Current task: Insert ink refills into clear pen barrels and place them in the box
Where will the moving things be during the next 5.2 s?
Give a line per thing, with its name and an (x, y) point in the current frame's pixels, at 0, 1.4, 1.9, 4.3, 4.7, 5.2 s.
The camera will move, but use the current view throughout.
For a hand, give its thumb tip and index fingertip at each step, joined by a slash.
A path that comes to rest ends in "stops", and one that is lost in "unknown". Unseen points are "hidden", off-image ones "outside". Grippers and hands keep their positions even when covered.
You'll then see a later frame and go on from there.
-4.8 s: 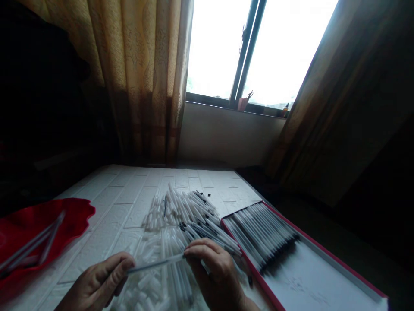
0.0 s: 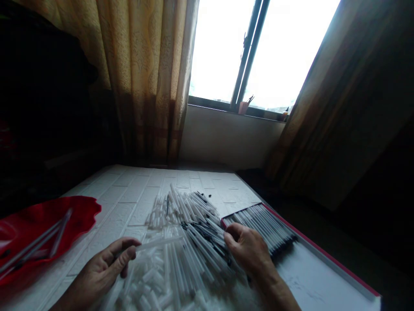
clear pen barrel: (157, 243) (159, 297) hidden hidden hidden hidden
clear pen barrel: hidden hidden hidden hidden (237, 218) (168, 261)
left hand: (136, 249)/(138, 248) (139, 286)/(120, 310) (133, 255)/(140, 244) unknown
right hand: (226, 233)/(223, 239) (177, 293)/(189, 297) (210, 240)/(205, 246) (244, 237)/(243, 240) (243, 227)/(239, 226) (185, 264)/(181, 264)

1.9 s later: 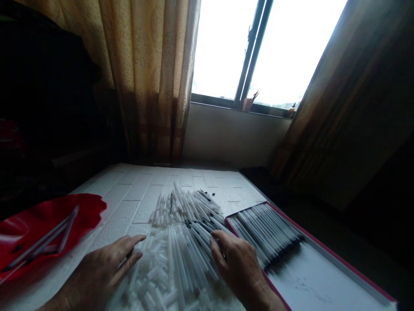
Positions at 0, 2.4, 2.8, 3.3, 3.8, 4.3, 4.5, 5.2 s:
clear pen barrel: hidden hidden (241, 217) (172, 258) stops
right hand: (214, 239)/(210, 244) (249, 236)/(247, 239) (248, 226)/(244, 225) (189, 262)/(185, 262) (203, 240)/(198, 260) (196, 253)/(200, 265) (200, 257)/(198, 260) (199, 253)/(199, 260)

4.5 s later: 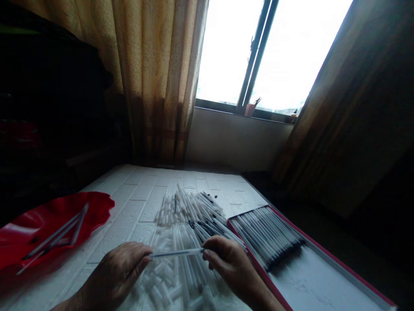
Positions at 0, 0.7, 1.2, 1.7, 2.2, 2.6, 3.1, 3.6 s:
clear pen barrel: (177, 253) (177, 251) (177, 249) (176, 250) (176, 250) (176, 251) (170, 237) (175, 251)
small black pen tip: hidden hidden hidden hidden hidden hidden (182, 249) (166, 241)
left hand: (148, 260)/(152, 257) (146, 255)/(150, 256) (146, 255)/(150, 251) (146, 253)/(150, 252) (147, 253)/(151, 251) (149, 258)/(154, 255) (145, 243)/(142, 260) (149, 254)/(145, 270)
right hand: (203, 253)/(201, 256) (202, 250)/(202, 257) (201, 248)/(203, 257) (202, 250)/(202, 258) (201, 250)/(201, 259) (201, 249)/(201, 257) (195, 259)/(189, 244) (199, 241)/(195, 251)

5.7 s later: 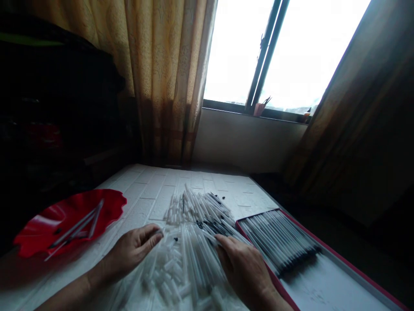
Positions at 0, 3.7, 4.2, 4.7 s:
clear pen barrel: hidden (182, 252) (187, 246) (183, 244)
right hand: (222, 244)/(215, 242) (208, 223)/(204, 233) (214, 228)/(208, 238) (211, 237)/(203, 232)

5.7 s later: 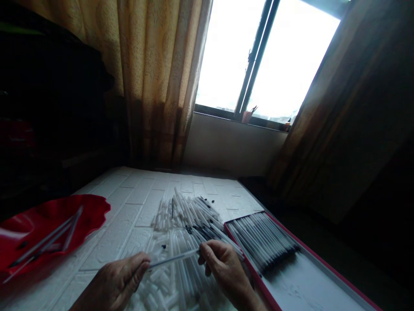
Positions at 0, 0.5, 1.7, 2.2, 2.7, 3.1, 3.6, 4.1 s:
clear pen barrel: (173, 258) (171, 258) hidden (170, 264) (163, 250) (163, 243) (159, 284) (163, 303)
thin ink refill: hidden hidden hidden (175, 262) (197, 237) hidden hidden hidden
left hand: (150, 266)/(150, 275) (152, 262)/(141, 285) unknown
right hand: (198, 242)/(198, 259) (194, 255)/(194, 241) (203, 247)/(199, 231) (194, 249)/(192, 264) (225, 223)/(220, 228) (226, 234)/(222, 238) (183, 284)/(180, 260) outside

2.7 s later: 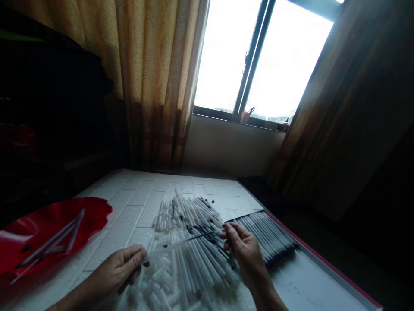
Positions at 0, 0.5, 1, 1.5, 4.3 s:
clear pen barrel: (165, 250) (164, 243) (161, 282) (166, 301) hidden
left hand: (149, 249)/(144, 269) (149, 246)/(143, 264) (159, 285)/(165, 279) (151, 284)/(146, 298) (133, 237)/(131, 241)
right hand: (225, 222)/(220, 227) (226, 233)/(223, 237) (185, 282)/(181, 259) (176, 310)/(189, 310) (201, 243)/(202, 250)

